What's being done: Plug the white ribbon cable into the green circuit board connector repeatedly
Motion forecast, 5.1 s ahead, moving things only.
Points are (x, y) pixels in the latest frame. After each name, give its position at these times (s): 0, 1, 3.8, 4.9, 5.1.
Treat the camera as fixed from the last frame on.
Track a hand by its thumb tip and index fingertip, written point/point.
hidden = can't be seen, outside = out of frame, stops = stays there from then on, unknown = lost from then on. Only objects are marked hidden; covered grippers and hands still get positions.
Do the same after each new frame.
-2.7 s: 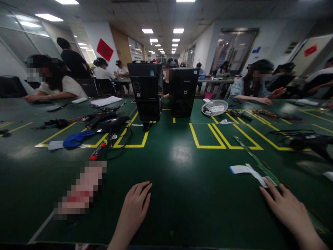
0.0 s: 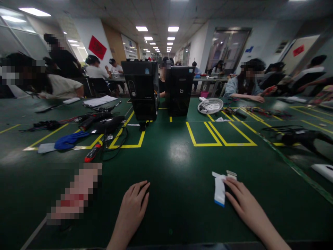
long green circuit board: (298, 171) (298, 171) hidden (160, 170) (160, 170)
white ribbon cable: (220, 186) (167, 186) (171, 188) stops
left hand: (146, 193)/(150, 183) (166, 199)/(171, 187) (168, 199)/(172, 187) (170, 202)/(173, 190) (170, 202)/(173, 189)
right hand: (226, 193)/(222, 181) (172, 212)/(163, 193) unknown

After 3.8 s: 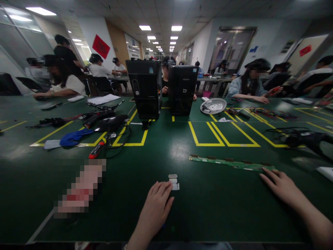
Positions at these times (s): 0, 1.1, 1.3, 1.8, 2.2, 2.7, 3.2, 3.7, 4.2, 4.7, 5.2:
white ribbon cable: (173, 186) (174, 186) (175, 187) (177, 187) (178, 184) (176, 183) (176, 184) (177, 184) (170, 195) (168, 197) (168, 194)
left hand: (171, 197)/(174, 185) (172, 200)/(175, 188) (172, 200)/(176, 188) (177, 204)/(178, 188) (184, 199)/(184, 185) (186, 197)/(186, 183) (186, 196)/(186, 183) (182, 195)/(186, 182) (182, 194)/(187, 183) (179, 189)/(186, 180) (159, 191)/(163, 181)

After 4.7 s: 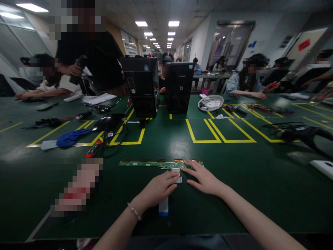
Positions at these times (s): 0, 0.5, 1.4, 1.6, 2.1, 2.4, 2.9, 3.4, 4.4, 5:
long green circuit board: (161, 165) (161, 164) (168, 162) (196, 160) (257, 164) (268, 159) (281, 154) (284, 157) (290, 164) (290, 164)
white ribbon cable: (164, 194) (165, 190) (172, 190) (193, 179) (241, 164) (252, 160) (266, 155) (267, 159) (245, 169) (169, 192)
left hand: (175, 185)/(182, 176) (155, 187)/(160, 178) (152, 188)/(157, 180) stops
right hand: (188, 182)/(181, 169) (186, 181)/(178, 173) (190, 192)/(182, 177) (211, 188)/(205, 174) (254, 177)/(254, 171) unknown

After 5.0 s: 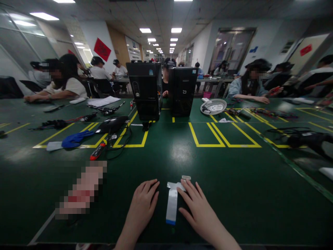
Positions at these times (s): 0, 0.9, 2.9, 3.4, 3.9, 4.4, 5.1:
long green circuit board: (298, 171) (298, 171) hidden hidden (253, 168) (194, 164) (173, 169)
left hand: (155, 192)/(160, 183) (169, 204)/(177, 193) (170, 207)/(178, 194) stops
right hand: (182, 208)/(176, 189) (211, 190)/(202, 181) unknown

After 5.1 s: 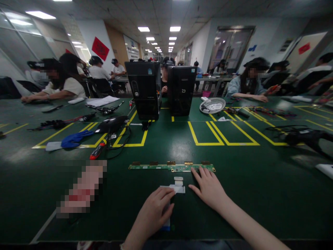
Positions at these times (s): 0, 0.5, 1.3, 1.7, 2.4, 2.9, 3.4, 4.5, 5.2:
long green circuit board: (172, 167) (172, 167) (171, 167) (171, 167) (166, 170) (166, 170) (166, 170) hidden (167, 170)
white ribbon cable: (172, 191) (173, 191) (180, 191) (180, 189) (179, 186) (179, 186) (179, 186) (178, 188) (172, 199)
left hand: (170, 204)/(179, 194) (171, 204)/(178, 194) (179, 202)/(184, 192) (185, 197)/(188, 185) (188, 198)/(189, 185) (188, 199)/(189, 184) (187, 198)/(188, 184) (186, 197)/(189, 183) (161, 191)/(165, 180)
right hand: (189, 184)/(192, 168) (198, 175)/(193, 165) (199, 180)/(193, 170) (198, 181)/(191, 171) (194, 185)/(187, 173) stops

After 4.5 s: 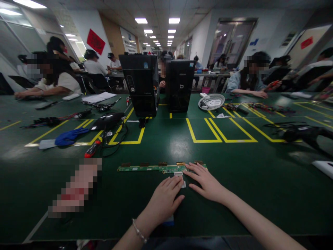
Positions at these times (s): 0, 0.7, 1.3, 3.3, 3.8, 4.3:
long green circuit board: hidden (163, 168) (162, 169) (278, 154) (282, 158) (286, 162)
white ribbon cable: (175, 185) (168, 197) (168, 197) (267, 158) (264, 160) (261, 163)
left hand: (183, 195)/(185, 181) (157, 189)/(161, 178) (155, 190)/(159, 179) stops

